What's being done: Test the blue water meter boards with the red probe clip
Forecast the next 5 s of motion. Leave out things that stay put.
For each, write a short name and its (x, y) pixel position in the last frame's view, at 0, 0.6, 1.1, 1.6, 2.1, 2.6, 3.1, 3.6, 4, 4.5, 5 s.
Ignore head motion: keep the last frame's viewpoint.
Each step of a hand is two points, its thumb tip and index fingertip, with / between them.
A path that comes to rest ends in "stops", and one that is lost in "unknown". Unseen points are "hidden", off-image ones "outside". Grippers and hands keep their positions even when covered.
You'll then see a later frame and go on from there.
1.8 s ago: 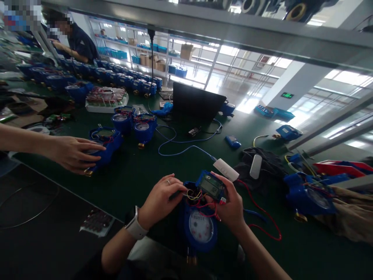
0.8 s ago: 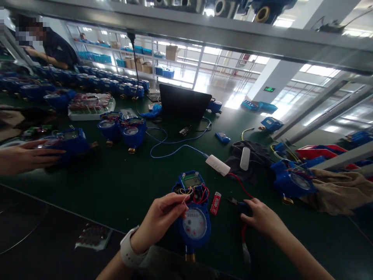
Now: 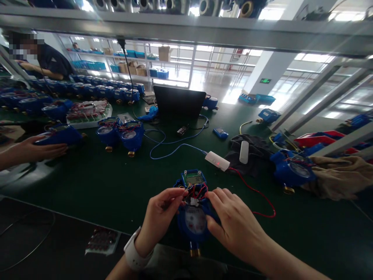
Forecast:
blue water meter LCD board module: (194, 179) (194, 179) (194, 179) (194, 179) (195, 185) (195, 190) (197, 187) (196, 188) (195, 187) (194, 185) (193, 184)
blue-handled wire cutters: (202, 205) (201, 204) (234, 188) (233, 186) stops
red probe clip with cable: (241, 233) (241, 233) (241, 233) (241, 233) (241, 233) (241, 233) (250, 241) (237, 198) (219, 184) (215, 186) (214, 187)
left hand: (183, 198)/(186, 192) (184, 198)/(185, 194) (168, 198)/(170, 196) (177, 202)/(172, 184) (190, 209)/(179, 179) (190, 209)/(180, 179) (195, 197)/(184, 174) (193, 199)/(189, 176) (194, 199)/(190, 179) stops
right hand: (207, 213)/(204, 202) (205, 211)/(203, 204) (243, 199)/(235, 185) (209, 185)/(203, 167) (207, 191)/(197, 175) (206, 198)/(196, 180) (251, 239)/(262, 244) (235, 197)/(230, 194) (220, 184)/(219, 185) (213, 188)/(215, 189) (212, 190)/(214, 191)

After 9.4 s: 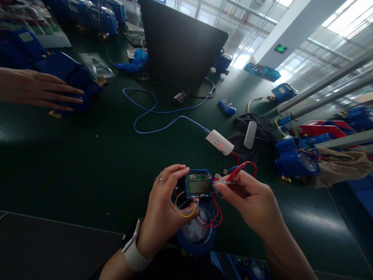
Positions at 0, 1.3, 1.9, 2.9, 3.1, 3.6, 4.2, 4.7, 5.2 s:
right hand: (214, 185)/(220, 186) (222, 184)/(224, 186) (218, 185)/(221, 188) (217, 186)/(221, 188) (217, 185)/(221, 188) (221, 184)/(224, 186) (220, 184)/(223, 189) stops

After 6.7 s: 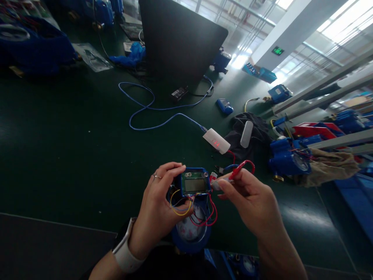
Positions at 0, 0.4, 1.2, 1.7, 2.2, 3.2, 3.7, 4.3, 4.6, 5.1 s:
right hand: (218, 181)/(220, 185) (214, 182)/(217, 185) (212, 184)/(216, 187) (214, 184)/(217, 187) (215, 184)/(220, 187) (211, 184)/(216, 186) stops

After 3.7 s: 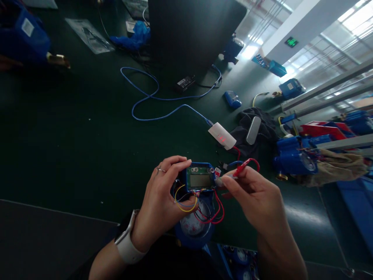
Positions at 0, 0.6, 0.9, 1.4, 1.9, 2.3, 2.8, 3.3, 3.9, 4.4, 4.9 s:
red probe clip with cable: (227, 178) (227, 178) (227, 178) (228, 178) (228, 178) (229, 179) (227, 178) (227, 178) (228, 178) (228, 178) (252, 182)
left hand: (189, 192)/(192, 165) (190, 192)/(193, 165) (190, 192)/(192, 165) (190, 192)/(192, 164) (190, 193)/(192, 165) (190, 192)/(192, 164) (191, 192)/(193, 165) (191, 193)/(193, 165) (191, 191)/(193, 164) (191, 192)/(193, 165) (189, 207)/(182, 154)
right hand: (220, 178)/(223, 182) (220, 179)/(223, 183) (220, 178)/(223, 184) (219, 179)/(224, 183) (219, 179)/(223, 183) (224, 178)/(226, 183) (220, 178)/(223, 183) (219, 181)/(223, 184) (219, 181)/(224, 184) (219, 181)/(223, 184) (264, 175)/(244, 176)

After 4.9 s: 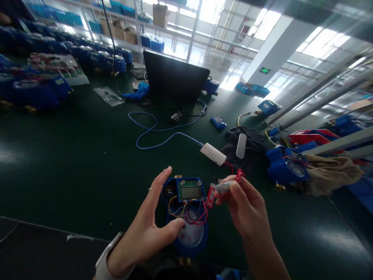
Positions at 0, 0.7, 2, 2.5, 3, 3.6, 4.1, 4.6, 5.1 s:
red probe clip with cable: (225, 187) (279, 195) (240, 189) (214, 186) stops
left hand: (181, 212)/(173, 171) (226, 227)/(219, 253) (142, 186)/(144, 191) (174, 192)/(170, 173) (183, 199)/(182, 178) (182, 200)/(183, 179) stops
right hand: (230, 180)/(221, 183) (280, 199)/(260, 196) (245, 184)/(237, 185) (209, 187)/(211, 191) (208, 188)/(210, 191) (208, 188)/(211, 193) (206, 189)/(210, 193) (205, 189)/(210, 194) (209, 186)/(212, 192)

